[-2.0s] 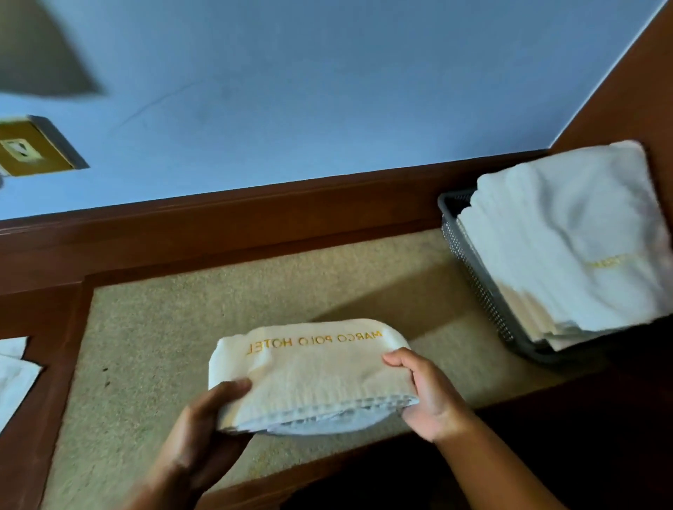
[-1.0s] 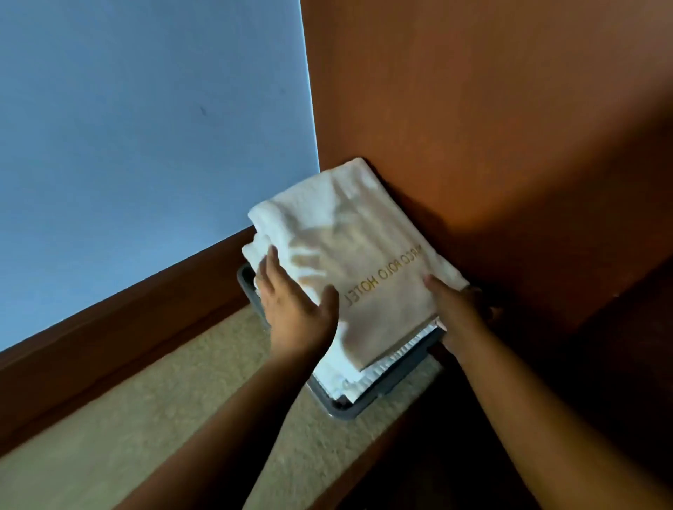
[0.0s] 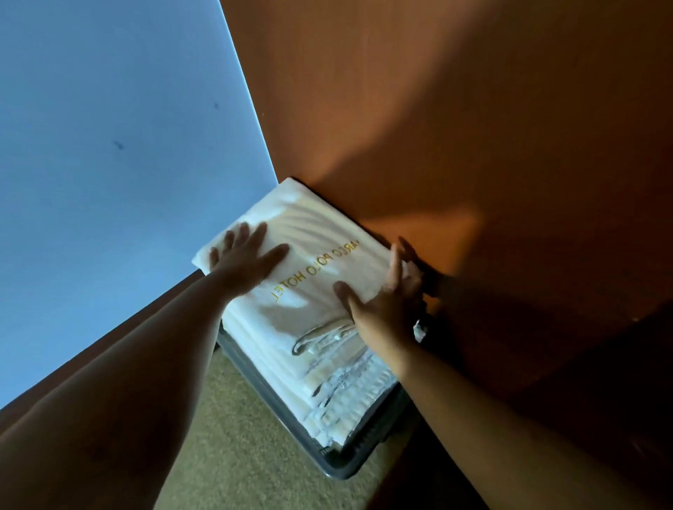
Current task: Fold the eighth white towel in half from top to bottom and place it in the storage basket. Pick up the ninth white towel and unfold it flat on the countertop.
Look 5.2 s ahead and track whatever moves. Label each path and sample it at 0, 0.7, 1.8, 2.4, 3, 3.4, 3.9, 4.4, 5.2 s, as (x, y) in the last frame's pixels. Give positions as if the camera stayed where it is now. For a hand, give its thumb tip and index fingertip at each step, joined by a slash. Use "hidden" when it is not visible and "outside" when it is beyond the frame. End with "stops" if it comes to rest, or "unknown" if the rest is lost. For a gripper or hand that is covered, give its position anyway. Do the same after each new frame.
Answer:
folded white towel with gold lettering: (305, 263) (309, 280) hidden hidden hidden hidden (300, 263) stops
left hand: (286, 247)/(262, 223) (359, 369)/(262, 320) unknown
right hand: (335, 285)/(394, 248) (372, 296)/(397, 290) outside unknown

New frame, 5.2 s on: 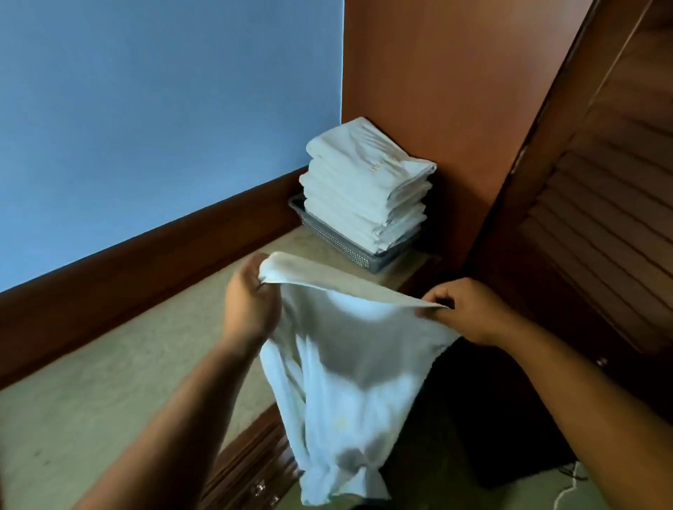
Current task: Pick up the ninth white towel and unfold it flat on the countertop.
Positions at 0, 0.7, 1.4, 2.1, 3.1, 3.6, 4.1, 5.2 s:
white hotel towel: (347, 368) (370, 382) (400, 383) (395, 360) (391, 362) (421, 355) (419, 328) (459, 352)
left hand: (272, 277)/(285, 275) (332, 295)/(333, 300) (356, 314)/(372, 314) (373, 288)/(362, 304) (403, 251)/(396, 275) (423, 288)/(387, 281) (345, 262)/(360, 268) (424, 246)/(416, 257)
right hand: (416, 313)/(420, 313) (386, 327)/(357, 272) (427, 293)/(400, 241) (415, 275)/(416, 263) (409, 297)/(389, 277) (440, 261)/(443, 273) (438, 251)/(436, 263) (474, 231)/(456, 217)

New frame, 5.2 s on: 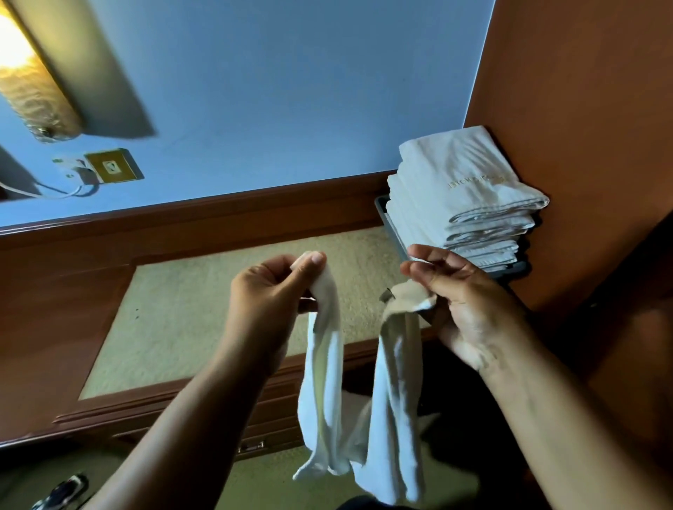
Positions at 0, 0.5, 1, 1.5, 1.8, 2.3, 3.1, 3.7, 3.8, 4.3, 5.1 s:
white hotel towel: (384, 405) (371, 381) (374, 385) (362, 399) (351, 406) (355, 386) (351, 371) (308, 374) (304, 376) (307, 357) (317, 374)
left hand: (319, 262)/(324, 273) (342, 271)/(341, 273) (361, 301)/(336, 267) (363, 305)/(325, 296) (363, 315)/(350, 316) (337, 330)/(373, 305) (367, 267)/(362, 265) (344, 275)/(333, 269) (344, 274)/(331, 269) (289, 242)/(269, 240) (224, 280)/(214, 280)
right hand: (412, 274)/(407, 252) (362, 301)/(363, 290) (365, 266)/(378, 262) (374, 290)/(359, 276) (364, 277)/(362, 276) (374, 250)/(372, 248) (389, 310)/(395, 315) (330, 322)/(349, 322) (334, 322)/(355, 335) (376, 363)/(402, 373) (426, 348)/(448, 360)

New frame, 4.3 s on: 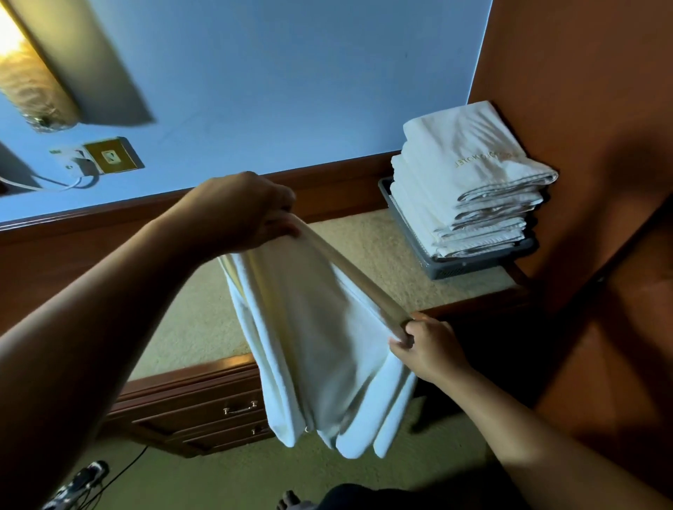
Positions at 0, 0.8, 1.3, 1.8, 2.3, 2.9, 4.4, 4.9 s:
white hotel towel: (326, 336) (333, 354) (373, 376) (365, 391) (319, 386) (346, 385) (259, 270) (270, 293)
left hand: (305, 223)/(284, 221) (238, 264)/(228, 265) (361, 327)/(358, 308) (355, 317)/(356, 314) (344, 325)/(343, 319) (316, 342)/(312, 312) (126, 219)/(129, 217) (248, 274)/(241, 263)
right hand: (392, 341)/(418, 350) (438, 326)/(461, 337) (355, 323)/(368, 319) (406, 347)/(432, 344) (376, 358)/(375, 309) (387, 306)/(387, 316) (344, 178)/(342, 175) (316, 268)/(321, 252)

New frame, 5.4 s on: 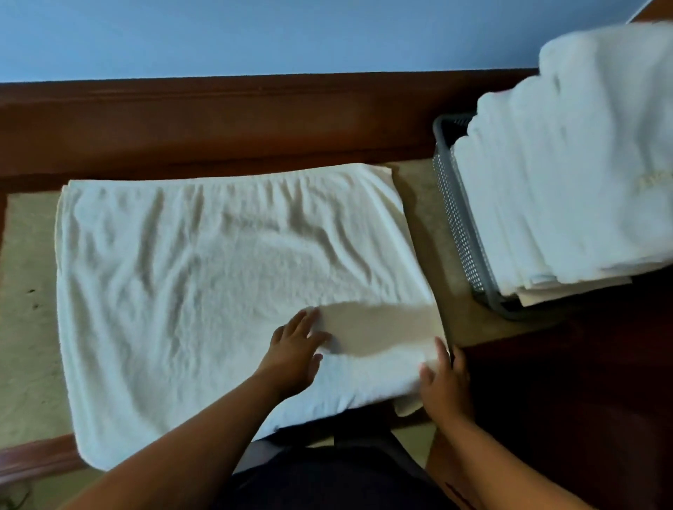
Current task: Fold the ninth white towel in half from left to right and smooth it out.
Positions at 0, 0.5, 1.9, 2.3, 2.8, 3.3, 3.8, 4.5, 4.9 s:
white hotel towel: (247, 300) (268, 309) (279, 294) (278, 301) (246, 330) (234, 335) (225, 334) (200, 352) (185, 361)
left hand: (320, 354)/(330, 333) (396, 377)/(403, 349) (284, 318)/(272, 292) (159, 445)/(129, 431) (109, 433)/(137, 413) (101, 456)/(111, 431) (56, 509)/(82, 488) outside outside
right hand: (422, 372)/(435, 345) (448, 352)/(452, 356) (385, 240)/(393, 216) (307, 364)/(304, 345) (157, 439)/(166, 422) (157, 435)/(166, 420) (127, 459)/(134, 425) outside/(98, 496) outside

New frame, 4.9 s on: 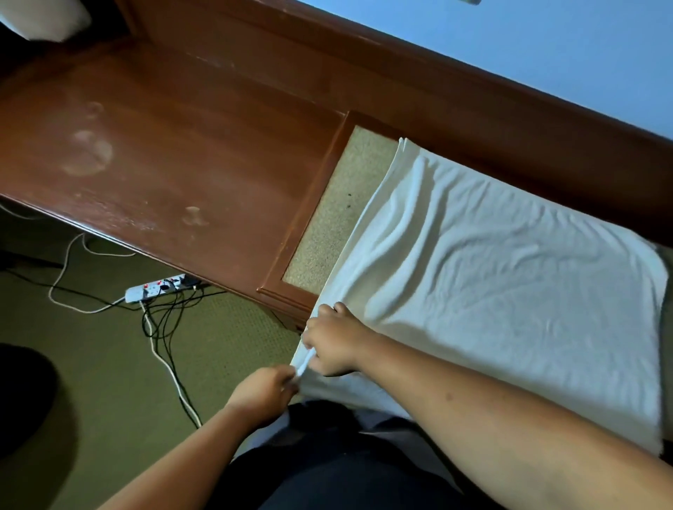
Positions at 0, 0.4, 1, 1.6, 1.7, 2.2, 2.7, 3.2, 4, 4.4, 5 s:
white hotel towel: (494, 300) (491, 294) (482, 264) (478, 247) (472, 246) (523, 281) (551, 322) (551, 341) (579, 338) (582, 325) (562, 302)
left hand: (297, 383)/(288, 388) (282, 386)/(277, 391) (326, 315)/(313, 320) (342, 298)/(318, 288) (342, 292)/(324, 285) (405, 372)/(399, 350) (456, 416)/(407, 379) (468, 454)/(455, 447) (444, 444)/(421, 421) (481, 328)/(457, 315) (520, 193)/(497, 201)
right hand: (317, 354)/(316, 349) (357, 314)/(339, 301) (365, 286)/(353, 288) (371, 250)/(335, 243) (362, 254)/(336, 253) (482, 281)/(474, 282) (572, 445)/(574, 438) (512, 433)/(509, 427) (561, 460)/(584, 442) (567, 351)/(590, 336) (581, 229)/(582, 236)

